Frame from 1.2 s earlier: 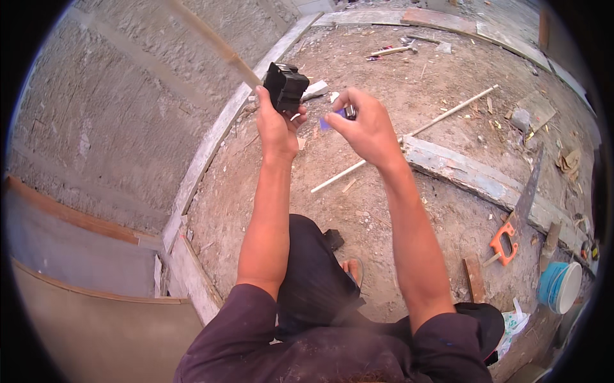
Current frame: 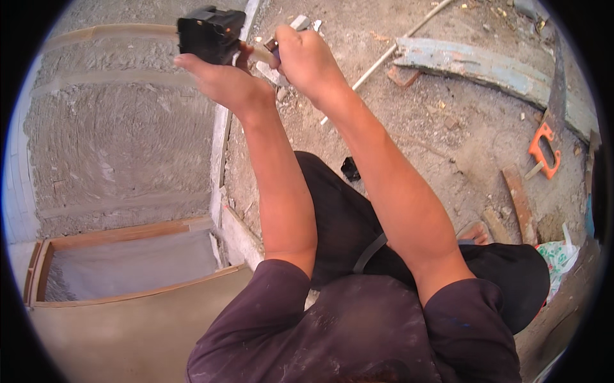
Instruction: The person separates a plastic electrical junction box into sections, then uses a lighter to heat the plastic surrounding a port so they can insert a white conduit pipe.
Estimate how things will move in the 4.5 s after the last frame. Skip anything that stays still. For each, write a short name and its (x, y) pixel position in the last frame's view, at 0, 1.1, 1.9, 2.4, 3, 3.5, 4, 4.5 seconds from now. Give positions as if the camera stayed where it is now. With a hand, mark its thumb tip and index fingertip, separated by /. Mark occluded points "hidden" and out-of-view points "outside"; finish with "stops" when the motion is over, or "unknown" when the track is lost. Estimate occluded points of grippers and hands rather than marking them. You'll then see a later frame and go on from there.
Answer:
black plastic junction box: (211, 36) (200, 31) (197, 30) (197, 31) (189, 34) (192, 32) (191, 33) (187, 36)
purple lighter: (274, 55) (238, 39) (228, 34) (223, 39) (219, 42) stops
left hand: (173, 66)/(205, 35) (154, 80)/(186, 36) (148, 85)/(187, 35) (147, 89)/(186, 35) (145, 88)/(181, 39) (143, 87)/(180, 36) (144, 88)/(178, 39) (141, 90)/(175, 40)
right hand: (281, 35)/(275, 65) (253, 34)/(242, 53) (244, 34)/(235, 48) (239, 42)/(227, 47) (231, 52)/(226, 52) (234, 49)/(227, 53) (227, 51)/(225, 49) (237, 53)/(232, 55)

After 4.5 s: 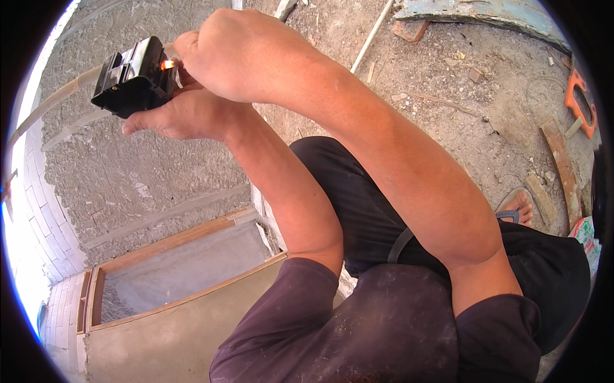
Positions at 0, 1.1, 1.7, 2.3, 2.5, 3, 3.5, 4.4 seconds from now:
black plastic junction box: (135, 78) (135, 74) (135, 73) (135, 72) (135, 70) (211, 39) (433, 119) (433, 119)
purple lighter: (178, 63) (178, 56) (180, 54) (181, 59) (186, 57) (353, 30) (481, 62) (423, 73)
left hand: (124, 135)/(142, 73) (122, 137)/(138, 70) (121, 136)/(136, 64) (124, 134)/(140, 68) (125, 132)/(139, 66) (183, 64)/(205, 40) (398, 103)/(386, 93) (336, 364)/(349, 365)
right hand: (197, 67)/(199, 68) (193, 49)/(200, 60) (196, 39)/(200, 56) (197, 49)/(198, 62) (200, 41)/(207, 56) outside/(329, 12) (476, 68)/(484, 73) outside

